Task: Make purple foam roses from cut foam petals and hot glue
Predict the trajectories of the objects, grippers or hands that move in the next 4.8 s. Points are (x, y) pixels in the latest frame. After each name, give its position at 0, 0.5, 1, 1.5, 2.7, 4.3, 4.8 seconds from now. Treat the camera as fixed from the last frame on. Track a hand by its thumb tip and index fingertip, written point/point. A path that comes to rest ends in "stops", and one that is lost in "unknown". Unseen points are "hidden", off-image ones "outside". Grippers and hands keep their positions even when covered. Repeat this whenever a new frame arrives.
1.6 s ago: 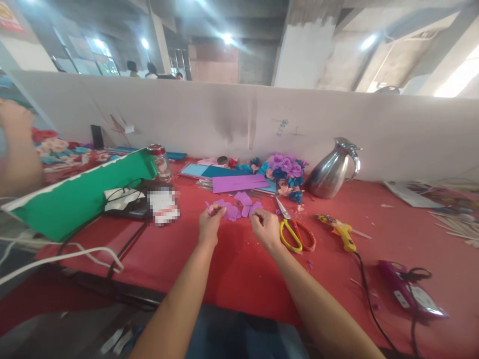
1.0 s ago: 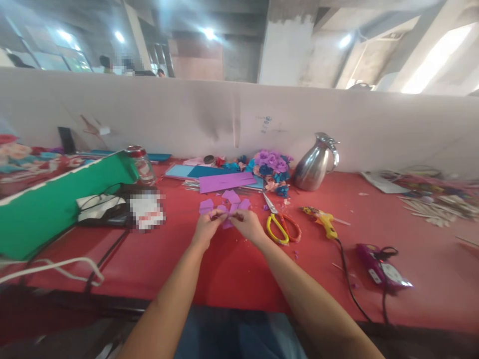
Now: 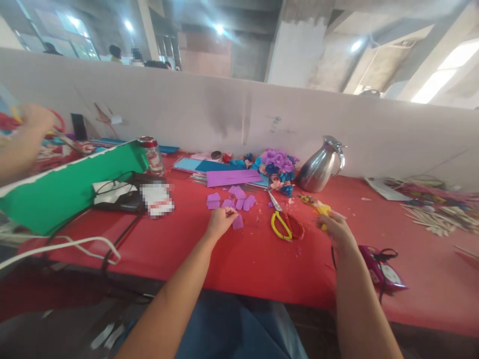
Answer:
yellow hot glue gun: (323, 209) (288, 215) (263, 222) (262, 221) (267, 221) (320, 207) (321, 215)
right hand: (317, 217)/(319, 220) (281, 222)/(277, 228) (256, 229)/(261, 242) (255, 230)/(262, 240) (262, 230)/(265, 237) (317, 206)/(319, 211) (241, 215)/(236, 217)

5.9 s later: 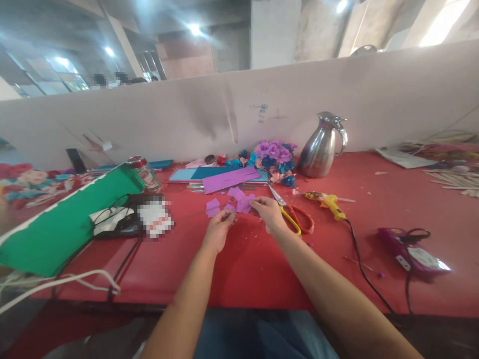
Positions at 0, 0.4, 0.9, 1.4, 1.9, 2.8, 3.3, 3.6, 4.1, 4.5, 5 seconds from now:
thin wooden stem stick: (228, 214) (232, 215) (233, 217) (233, 216) (233, 216) (232, 215) (233, 217) (235, 219) (237, 224) (228, 218) (230, 217)
purple foam petal: (245, 204) (242, 207) (242, 207) (242, 206) (241, 207) (241, 208) (241, 208) (240, 211) (241, 210) (232, 206) (232, 206)
left hand: (237, 215)/(234, 216) (239, 216)/(234, 219) (240, 217)/(236, 219) (241, 216)/(236, 217) (239, 216)/(236, 214) (238, 215)/(236, 214) (236, 213)/(236, 214) (237, 216)/(236, 217) (239, 217)/(239, 219) (228, 210)/(228, 212) (230, 213)/(230, 213)
right hand: (249, 202)/(250, 204) (247, 204)/(247, 206) (247, 204)/(247, 205) (248, 203)/(248, 204) (247, 205)/(246, 206) (244, 206)/(245, 206) (243, 207)/(243, 210) (241, 209)/(240, 211) (240, 209)/(240, 211) (230, 223)/(231, 223) (235, 221)/(231, 224)

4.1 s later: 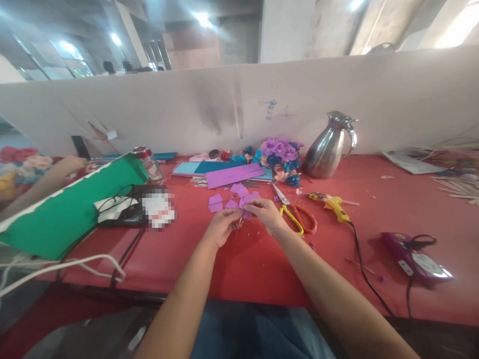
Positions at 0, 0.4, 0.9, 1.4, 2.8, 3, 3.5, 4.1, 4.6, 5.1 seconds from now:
thin wooden stem stick: (240, 219) (231, 213) stops
purple foam petal: (245, 205) (237, 202) (237, 201) (236, 202) (231, 202) (230, 201) (230, 202) (230, 204) stops
left hand: (243, 213)/(242, 214) (232, 205)/(232, 207) (234, 208)/(233, 208) (233, 208)/(232, 210) (234, 208)/(232, 211) (234, 208)/(232, 212) (235, 210)/(233, 213) (236, 210)/(233, 214) (238, 212)/(234, 213) (239, 214)/(231, 219)
right hand: (244, 205)/(244, 207) (233, 218)/(234, 218) (239, 217)/(234, 219) (237, 217)/(233, 219) (233, 217)/(235, 220) (235, 217)/(236, 220) (235, 218)/(238, 221) (232, 217)/(234, 221) (235, 221)/(232, 223) (236, 223)/(229, 222)

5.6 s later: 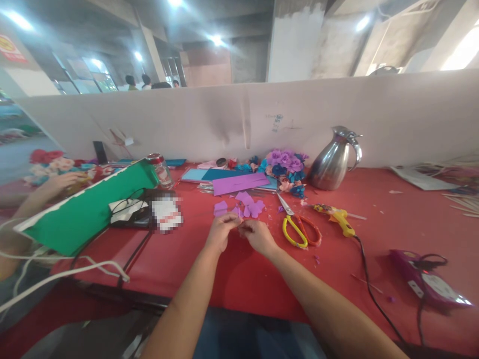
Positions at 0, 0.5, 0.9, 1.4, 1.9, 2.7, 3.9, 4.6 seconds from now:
thin wooden stem stick: (240, 218) (238, 216) (238, 215) (236, 216) (237, 216) (237, 215) (240, 213) (224, 208)
purple foam petal: (238, 212) (236, 209) (235, 208) (232, 209) (232, 209) (232, 209) (236, 206) (221, 201)
left hand: (243, 220)/(240, 223) (240, 215)/(239, 217) (239, 215)/(238, 216) (238, 214)/(235, 217) (238, 214)/(235, 218) (239, 214)/(236, 217) (242, 217)/(240, 217) (229, 209)/(225, 211)
right hand: (243, 232)/(237, 234) (241, 228)/(237, 232) (241, 228)/(236, 230) (244, 225)/(241, 225) (246, 227)/(242, 226) (247, 228)/(241, 226) (243, 221)/(241, 224) (266, 205)/(263, 207)

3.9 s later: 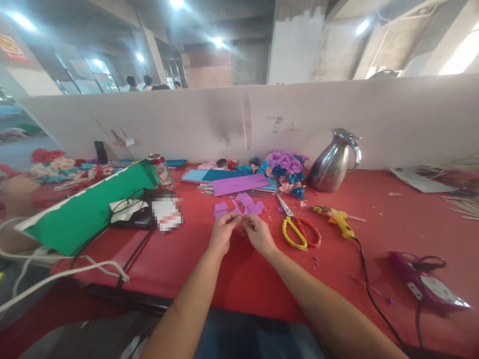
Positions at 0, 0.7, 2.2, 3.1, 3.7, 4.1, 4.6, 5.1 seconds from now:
thin wooden stem stick: (240, 213) (224, 209) (231, 211) (223, 208) (219, 209) (226, 212) stops
purple foam petal: (237, 206) (221, 202) (233, 204) (224, 202) (219, 203) (227, 205) stops
purple foam petal: hidden (257, 209) (257, 209) (257, 214) (255, 214) (256, 213) (243, 211) (244, 216)
left hand: (242, 218)/(241, 218) (230, 210)/(225, 212) (234, 216)/(230, 215) (227, 212)/(222, 212) (225, 211)/(222, 213) (230, 211)/(229, 216) (236, 211)/(239, 215) (241, 217)/(239, 219)
right hand: (243, 222)/(241, 224) (266, 206)/(263, 208) (258, 219)/(253, 214) (259, 219)/(257, 220) (259, 220)/(258, 220) (262, 218)/(259, 219) (253, 221)/(244, 221) (244, 222)/(244, 223)

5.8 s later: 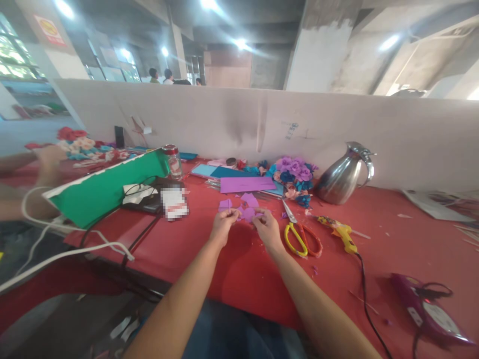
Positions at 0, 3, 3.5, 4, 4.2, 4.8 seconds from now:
yellow hot glue gun: (342, 231) hidden (273, 234) (278, 231) (275, 231) (274, 232)
thin wooden stem stick: (231, 210) (239, 222) stops
purple foam petal: (249, 213) (245, 230) stops
left hand: (241, 213)/(240, 216) (244, 224)/(238, 231) stops

